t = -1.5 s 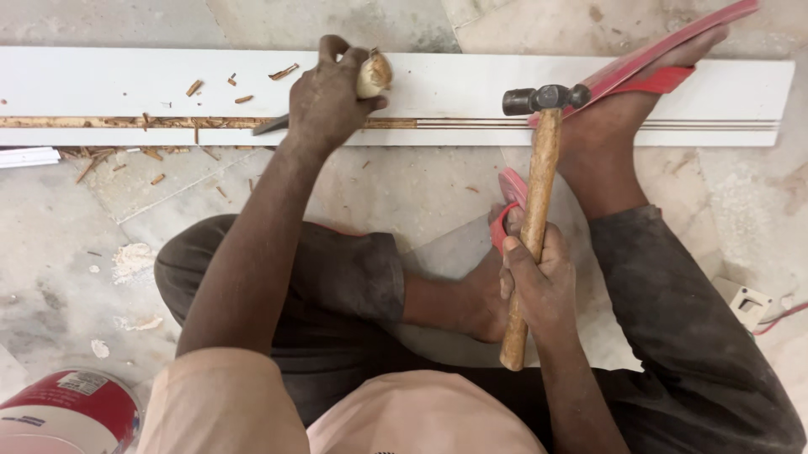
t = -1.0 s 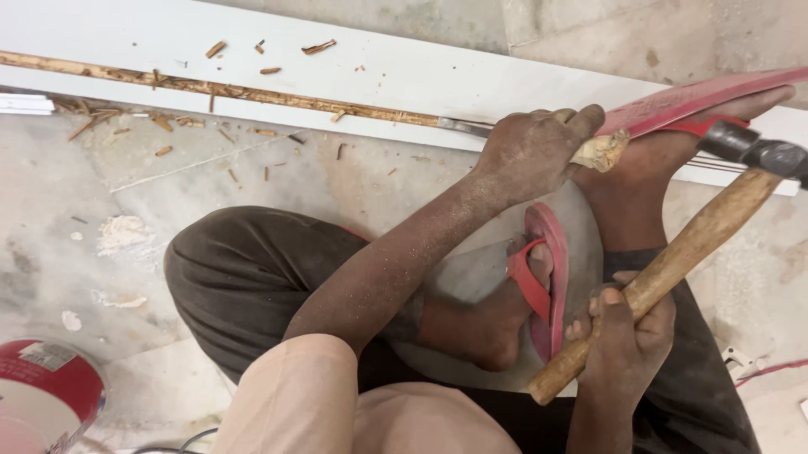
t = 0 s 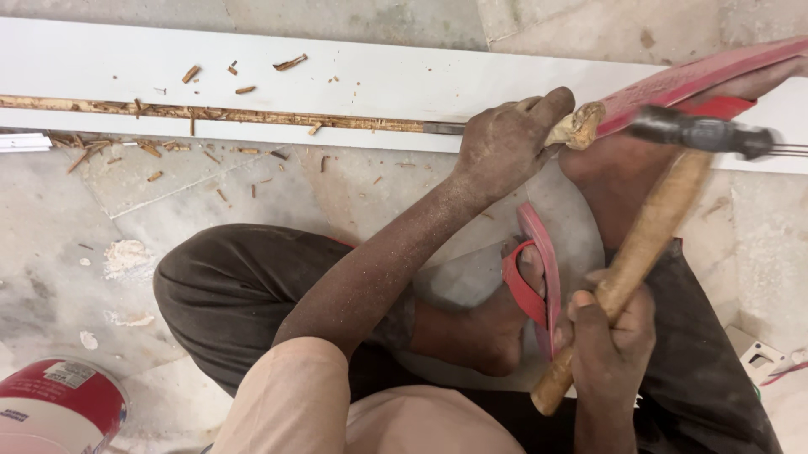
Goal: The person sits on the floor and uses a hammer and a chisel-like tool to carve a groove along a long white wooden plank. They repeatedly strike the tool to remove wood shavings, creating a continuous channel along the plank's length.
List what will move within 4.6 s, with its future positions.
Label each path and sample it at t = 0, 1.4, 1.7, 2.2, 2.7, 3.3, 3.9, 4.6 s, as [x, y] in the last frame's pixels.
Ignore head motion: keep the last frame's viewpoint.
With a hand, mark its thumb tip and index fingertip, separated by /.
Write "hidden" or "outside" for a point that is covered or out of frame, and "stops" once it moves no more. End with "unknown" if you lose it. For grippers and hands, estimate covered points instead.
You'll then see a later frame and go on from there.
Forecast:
ball-peen hammer with wooden handle: [648, 236] [587, 248] [586, 250] [614, 245] [667, 246] [652, 235] [655, 238] [634, 239]
chisel with pale wooden handle: [518, 130] [494, 137] [495, 139] [495, 137] [486, 139] [485, 133] [471, 131] [480, 125]
left hand: [563, 147]/[564, 109] [537, 149]/[535, 123] [534, 153]/[534, 129] [527, 149]/[528, 128] [522, 155]/[519, 130] [524, 150]/[518, 125] [507, 147]/[501, 124] [520, 142]/[516, 113]
right hand: [581, 294]/[595, 280] [541, 299]/[553, 287] [541, 300]/[553, 287] [555, 290]/[570, 281] [587, 300]/[602, 284] [572, 290]/[588, 276] [579, 290]/[594, 275] [575, 296]/[585, 284]

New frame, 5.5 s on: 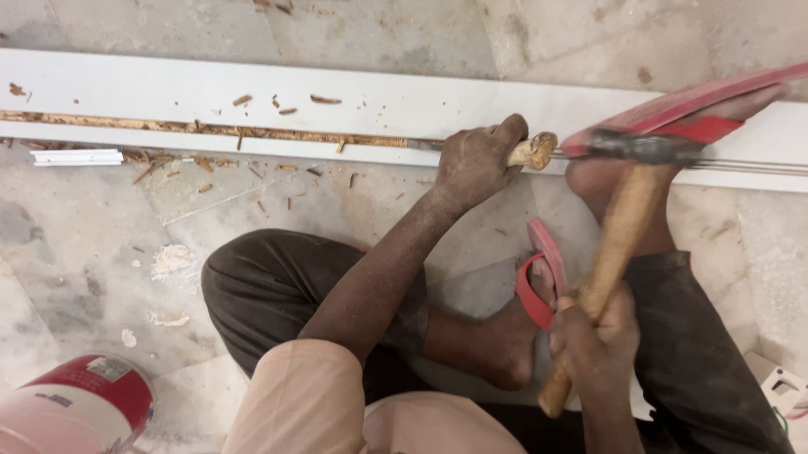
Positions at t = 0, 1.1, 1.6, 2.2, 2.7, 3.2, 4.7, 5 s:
ball-peen hammer with wooden handle: [615, 246] [571, 263] [558, 258] [584, 254] [629, 249] [607, 250] [600, 238] [620, 236]
chisel with pale wooden handle: [486, 149] [473, 150] [387, 134] [456, 145] [467, 135] [465, 136] [460, 139] [459, 136]
left hand: [524, 158]/[518, 135] [510, 148]/[501, 135] [406, 121]/[417, 107] [492, 159]/[488, 131] [511, 147]/[501, 118] [508, 149]/[497, 122] [498, 153]/[490, 125] [494, 148]/[489, 122]
right hand: [567, 303]/[576, 291] [540, 304]/[544, 287] [533, 296]/[532, 281] [549, 293]/[550, 274] [584, 293]/[589, 285] [547, 294]/[557, 274] [545, 283]/[558, 265] [553, 286]/[565, 269]

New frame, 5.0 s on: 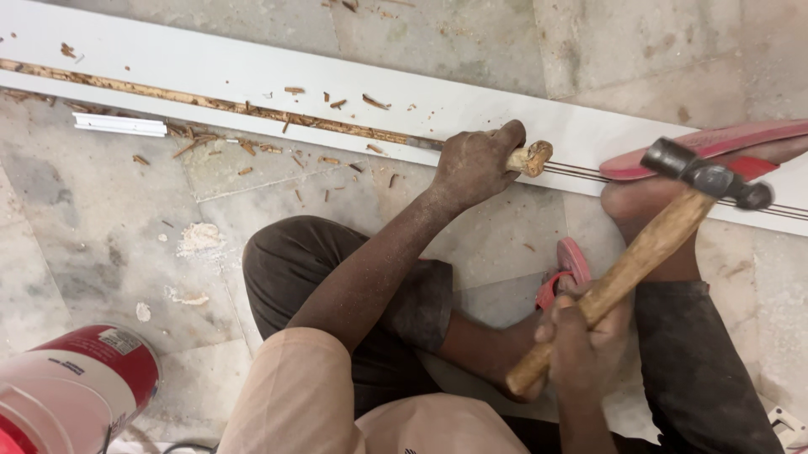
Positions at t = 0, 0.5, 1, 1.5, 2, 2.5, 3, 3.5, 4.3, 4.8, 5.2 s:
ball-peen hammer with wooden handle: [635, 261] [641, 265] [668, 263] [686, 266] [636, 266] [599, 267] [611, 262] [582, 269] [570, 251] [540, 245] [574, 237]
chisel with pale wooden handle: [484, 151] [499, 156] [504, 158] [504, 156] [506, 155] [490, 157] [500, 156] [501, 156] [447, 148] [449, 141] [427, 139]
left hand: [516, 167]/[514, 141] [536, 172]/[531, 149] [539, 174]/[536, 149] [544, 173]/[539, 146] [543, 173]/[538, 146] [527, 170]/[522, 150] [537, 172]/[532, 148] [540, 171]/[534, 149] [480, 159]/[478, 138] [486, 153]/[479, 133] [458, 155]/[457, 132]
right hand: [565, 304]/[577, 288] [583, 306]/[592, 294] [599, 306]/[613, 296] [599, 309]/[619, 297] [570, 300]/[586, 290] [560, 306]/[569, 297] [563, 307]/[572, 293] [543, 308]/[550, 295] [539, 295]/[540, 282] [511, 287]/[514, 273] [533, 280]/[542, 263]

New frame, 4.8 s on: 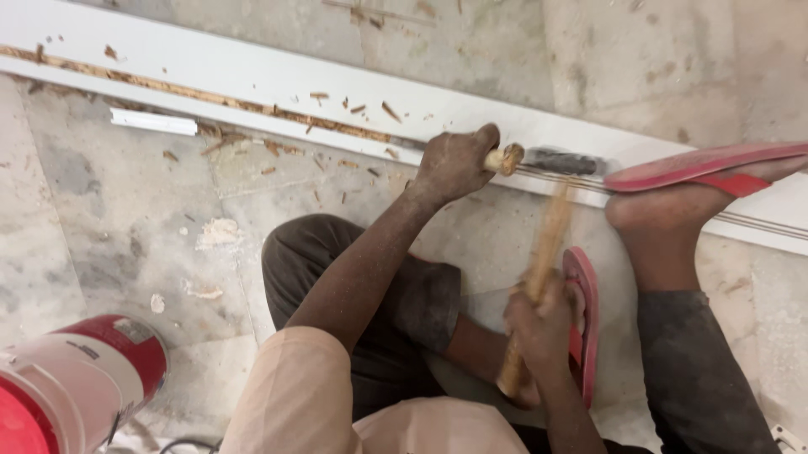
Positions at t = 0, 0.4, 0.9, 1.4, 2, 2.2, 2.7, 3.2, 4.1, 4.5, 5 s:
ball-peen hammer with wooden handle: [545, 252] [579, 244] [559, 234] [523, 239] [497, 241] [556, 251] [603, 275] [603, 273] [594, 273] [594, 272] [709, 262]
chisel with pale wooden handle: [458, 153] [438, 150] [433, 140] [427, 142] [409, 138] [378, 105] [540, 121] [562, 127] [565, 129] stops
left hand: [493, 165]/[487, 146] [467, 167]/[466, 145] [466, 149]/[461, 129] [464, 153]/[458, 133] [445, 138]/[433, 127] [420, 104]/[409, 87] [605, 140]/[573, 132] [623, 150]/[590, 139] [625, 159]/[594, 139] [623, 153]/[589, 147] [609, 152]/[598, 136]
right hand: [517, 292]/[520, 279] [539, 285]/[547, 269] [517, 277]/[527, 264] [500, 276]/[503, 265] [481, 276]/[484, 265] [525, 287]/[533, 274] [565, 306]/[573, 298] [567, 305]/[573, 294] [559, 309]/[566, 280] [560, 306]/[564, 281] [641, 314]/[654, 297]

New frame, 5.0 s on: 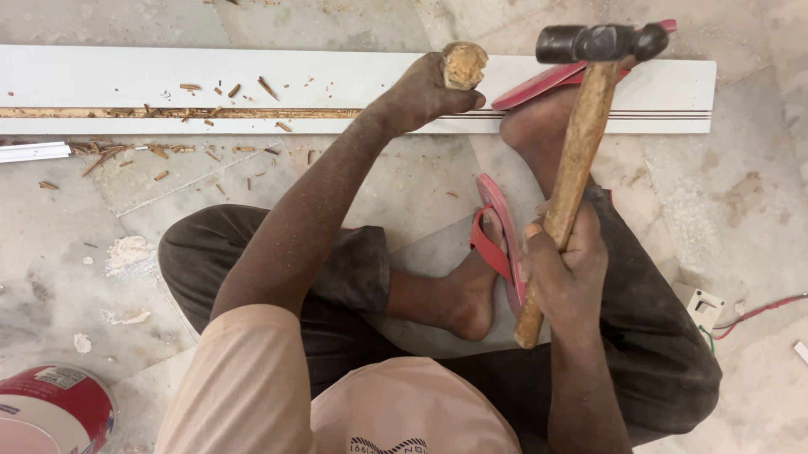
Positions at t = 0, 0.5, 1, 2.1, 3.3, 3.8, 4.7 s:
ball-peen hammer with wooden handle: [573, 170] [526, 163] [521, 162] [538, 174] [538, 187] [553, 187] [570, 176]
chisel with pale wooden handle: [444, 86] [447, 86] [449, 82] [452, 81] [454, 91] [423, 89] [453, 68]
left hand: [482, 100]/[472, 89] [486, 102]/[478, 89] [487, 95]/[476, 87] [489, 102]/[480, 85] [495, 125]/[488, 91] [467, 114]/[458, 81] [509, 78]/[477, 77]
right hand: [534, 232]/[541, 214] [502, 219]/[519, 222] [494, 206]/[517, 204] [528, 208]/[541, 206] [521, 219]/[528, 211] [526, 224]/[530, 219] [540, 221]/[543, 209]

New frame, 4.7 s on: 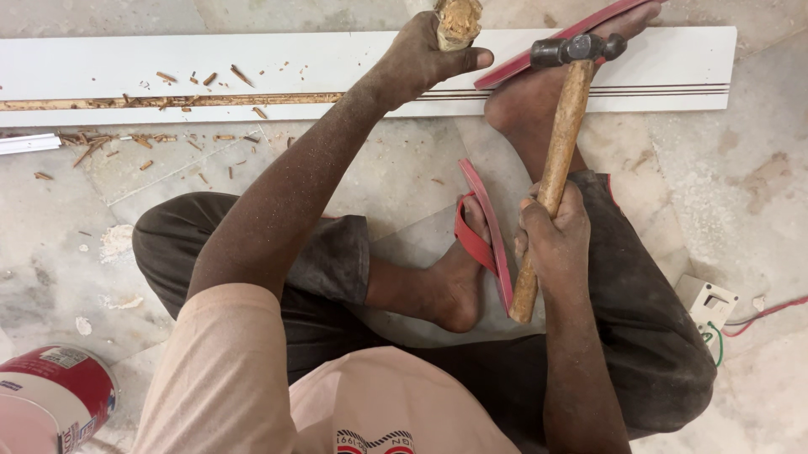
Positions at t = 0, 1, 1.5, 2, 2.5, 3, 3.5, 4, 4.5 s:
ball-peen hammer with wooden handle: [558, 158] [578, 145] [618, 130] [654, 112] [741, 124] [530, 161] [533, 173] [534, 178] [589, 163]
chisel with pale wooden handle: [436, 53] [448, 59] [446, 68] [450, 65] [458, 63] [449, 71] [452, 78] [426, 92] [449, 67]
left hand: [492, 60]/[462, 62] [485, 80]/[472, 75] [485, 85]/[473, 76] [485, 81]/[477, 72] [491, 83]/[491, 61] [492, 98]/[487, 65] [492, 98]/[489, 65] [457, 116]/[448, 85] [490, 85]/[473, 27]
right hand: [529, 205]/[532, 193] [537, 215]/[547, 199] [567, 207]/[586, 185] [588, 188]/[605, 182] [626, 180]/[644, 179] [517, 198]/[532, 188] [514, 210]/[523, 202] [511, 216]/[516, 208] [547, 208]/[553, 200]

